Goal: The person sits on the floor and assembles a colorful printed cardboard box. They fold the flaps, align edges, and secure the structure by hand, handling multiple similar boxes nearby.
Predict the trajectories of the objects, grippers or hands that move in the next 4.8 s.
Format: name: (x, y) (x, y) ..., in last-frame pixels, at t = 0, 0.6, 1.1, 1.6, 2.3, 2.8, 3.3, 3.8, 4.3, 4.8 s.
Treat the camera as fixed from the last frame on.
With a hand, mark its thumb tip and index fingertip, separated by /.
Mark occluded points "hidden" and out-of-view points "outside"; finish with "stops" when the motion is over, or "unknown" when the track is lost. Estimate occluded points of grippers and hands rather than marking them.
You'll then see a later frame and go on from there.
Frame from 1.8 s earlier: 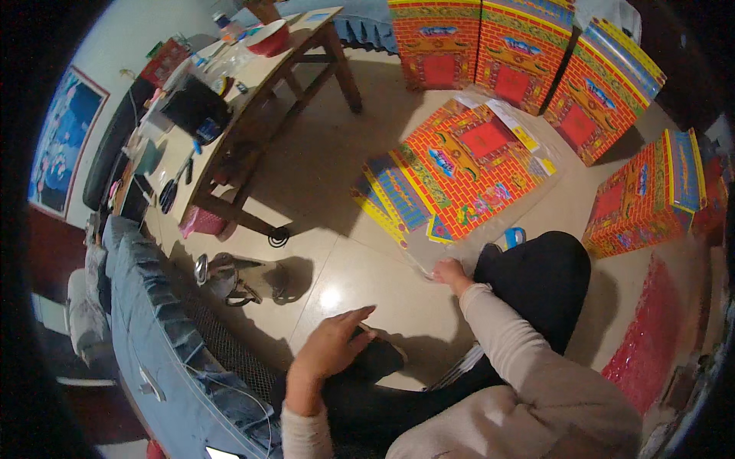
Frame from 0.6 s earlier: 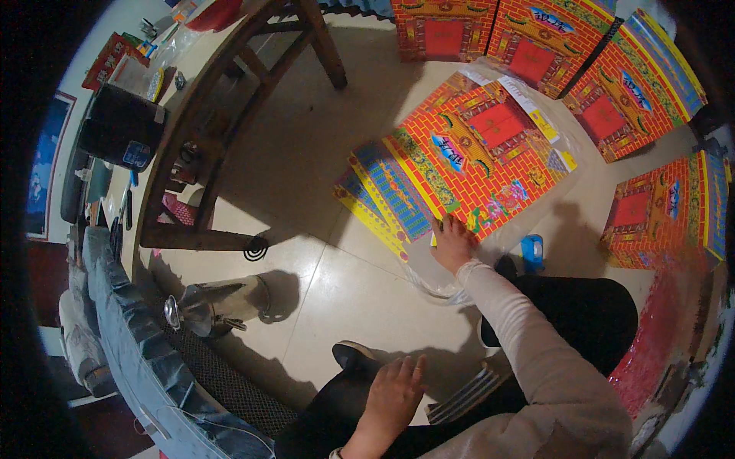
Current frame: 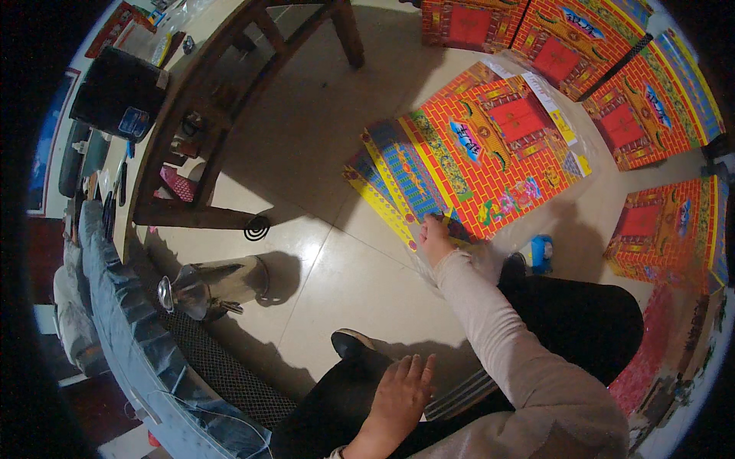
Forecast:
red brick-patterned cardboard house box: (482, 158) (607, 260) hidden hidden hidden hidden hidden hidden hidden hidden
left hand: (432, 388)/(433, 356) (438, 353)/(441, 325) (524, 264)/(515, 249) unknown
right hand: (423, 213)/(425, 218) (431, 220)/(437, 225) (544, 237)/(539, 237) (587, 219)/(577, 220) (625, 311)/(606, 321) (634, 330)/(613, 340) (632, 344)/(607, 350) (669, 175)/(666, 131) (677, 166)/(651, 124) (694, 142)/(667, 131)

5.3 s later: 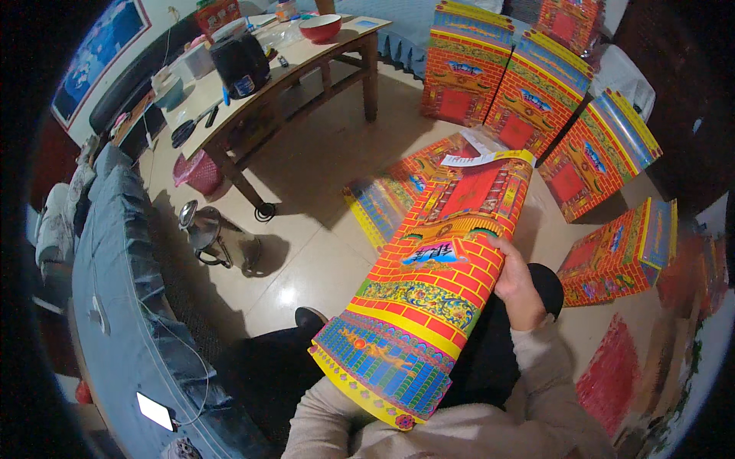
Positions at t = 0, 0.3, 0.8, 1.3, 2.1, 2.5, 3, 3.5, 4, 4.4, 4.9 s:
red brick-patterned cardboard house box: (434, 275) (419, 264) (460, 226) (430, 211) (389, 240) (347, 217) (394, 237) (445, 275) (429, 297) (411, 311) (414, 297)
right hand: (489, 237)/(478, 233) (476, 231)/(470, 223) (488, 194)/(488, 171) (527, 225)/(501, 166) (510, 212)/(496, 180) (479, 183)/(473, 152) (549, 167)/(548, 132) (536, 234)/(541, 207) (532, 237)/(537, 225) (455, 284)/(455, 272) (511, 251)/(518, 239)

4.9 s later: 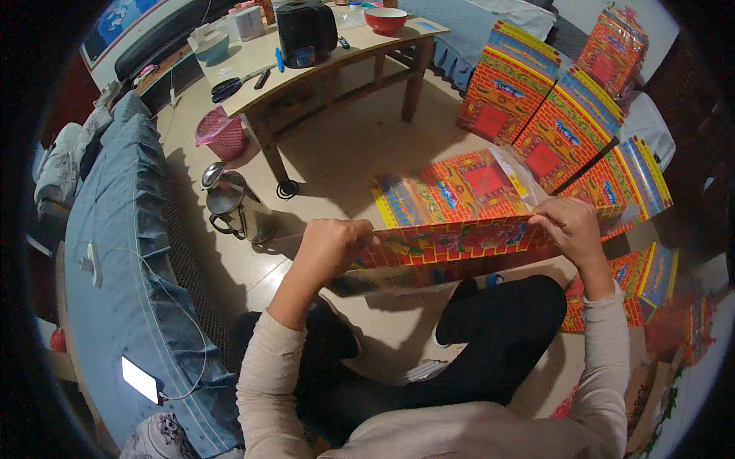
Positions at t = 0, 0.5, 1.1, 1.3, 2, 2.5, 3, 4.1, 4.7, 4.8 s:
red brick-patterned cardboard house box: (448, 247) (451, 216) (534, 101) (558, 136) (517, 258) (514, 241) (567, 232) (527, 200) (454, 228) (450, 231)
left hand: (371, 241)/(364, 238) (377, 209)/(364, 183) (465, 210)/(446, 174) (474, 229)/(462, 190) (420, 267)/(432, 261) (420, 256)/(432, 246) (488, 361)/(495, 357) (404, 306)/(407, 301) (352, 237)/(339, 212) (345, 232)/(330, 205)
right hand: (531, 221)/(537, 213) (544, 200)/(536, 180) unknown

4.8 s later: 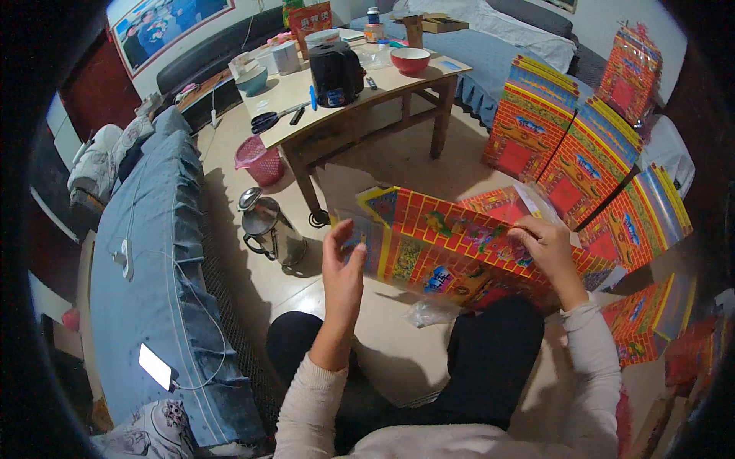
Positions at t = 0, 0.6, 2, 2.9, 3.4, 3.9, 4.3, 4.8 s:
red brick-patterned cardboard house box: (459, 252) (443, 267) (338, 173) (408, 178) (426, 182) (431, 190) (434, 214) (432, 237)
left hand: (364, 249)/(353, 226) (308, 242)/(306, 243) (436, 188)/(435, 174) (318, 214)/(316, 199) (325, 209)/(333, 206) (350, 251)/(353, 242) (332, 236)/(341, 237) (358, 197)/(365, 209)
right hand: (512, 232)/(516, 226) (459, 256)/(465, 248) (468, 259)/(468, 247) (532, 231)/(537, 214) (549, 217)/(548, 213) (552, 219)/(552, 214) (547, 223)/(544, 217) (537, 222)/(534, 218)

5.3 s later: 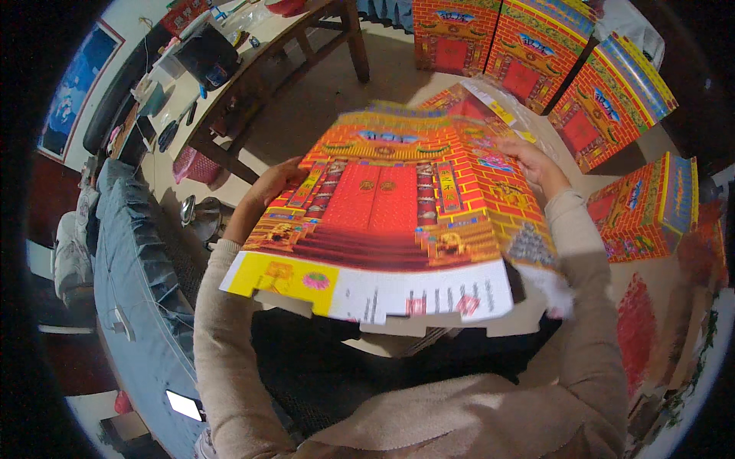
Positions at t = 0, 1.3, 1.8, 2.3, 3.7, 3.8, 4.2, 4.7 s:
red brick-patterned cardboard house box: (396, 212) (344, 214) (307, 242) (330, 244) (280, 262) (261, 274) (279, 260) (288, 258)
left hand: (307, 162)/(317, 160) (222, 234)/(233, 223) (185, 303)/(169, 270) (192, 262)/(174, 220) (213, 278)/(216, 285) (214, 275)/(219, 281) (244, 269)/(240, 249) (306, 353)/(287, 274)
right hand: (499, 145)/(491, 141) (446, 257)/(453, 268) (437, 298)/(435, 282) (418, 302)/(427, 288) (379, 275)/(308, 272) (371, 276)/(311, 254) (381, 307)/(336, 229) (400, 312)/(365, 268)

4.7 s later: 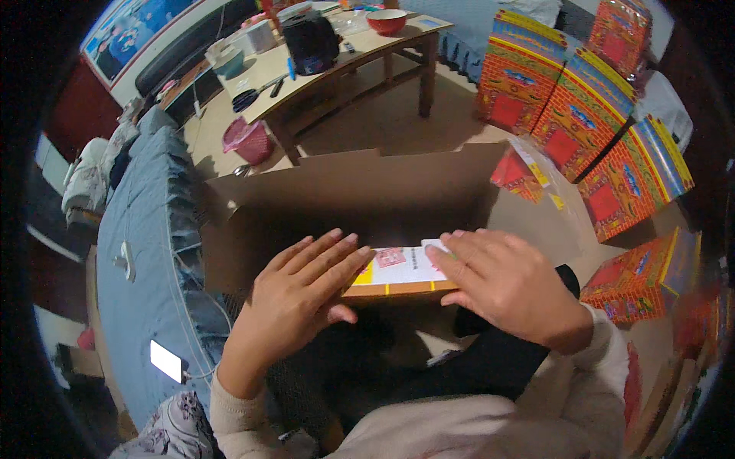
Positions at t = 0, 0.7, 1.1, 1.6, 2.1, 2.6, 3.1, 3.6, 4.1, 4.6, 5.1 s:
red brick-patterned cardboard house box: (373, 235) (381, 233) (384, 236) (395, 259) (391, 257) (390, 267) (387, 293) (409, 296) (418, 300) (431, 297) (396, 291)
left hand: (364, 321)/(365, 249) (411, 306)/(402, 226) (389, 288)/(361, 215) (349, 267)/(347, 239) (296, 278)/(296, 243) (267, 246)/(286, 219) (263, 268)/(280, 254) (313, 235)/(331, 206) (324, 238)/(327, 229) (322, 230)/(331, 218) (237, 204)/(258, 177)
right hand: (451, 300)/(438, 257) (599, 243)/(560, 191) (586, 228)/(535, 234) (501, 179)/(500, 135) (452, 187)/(400, 162) (437, 257)/(385, 230) (430, 305)/(378, 278) (425, 283)/(404, 254) (481, 293)/(460, 273) (500, 280)/(475, 254) (484, 301)/(438, 264)

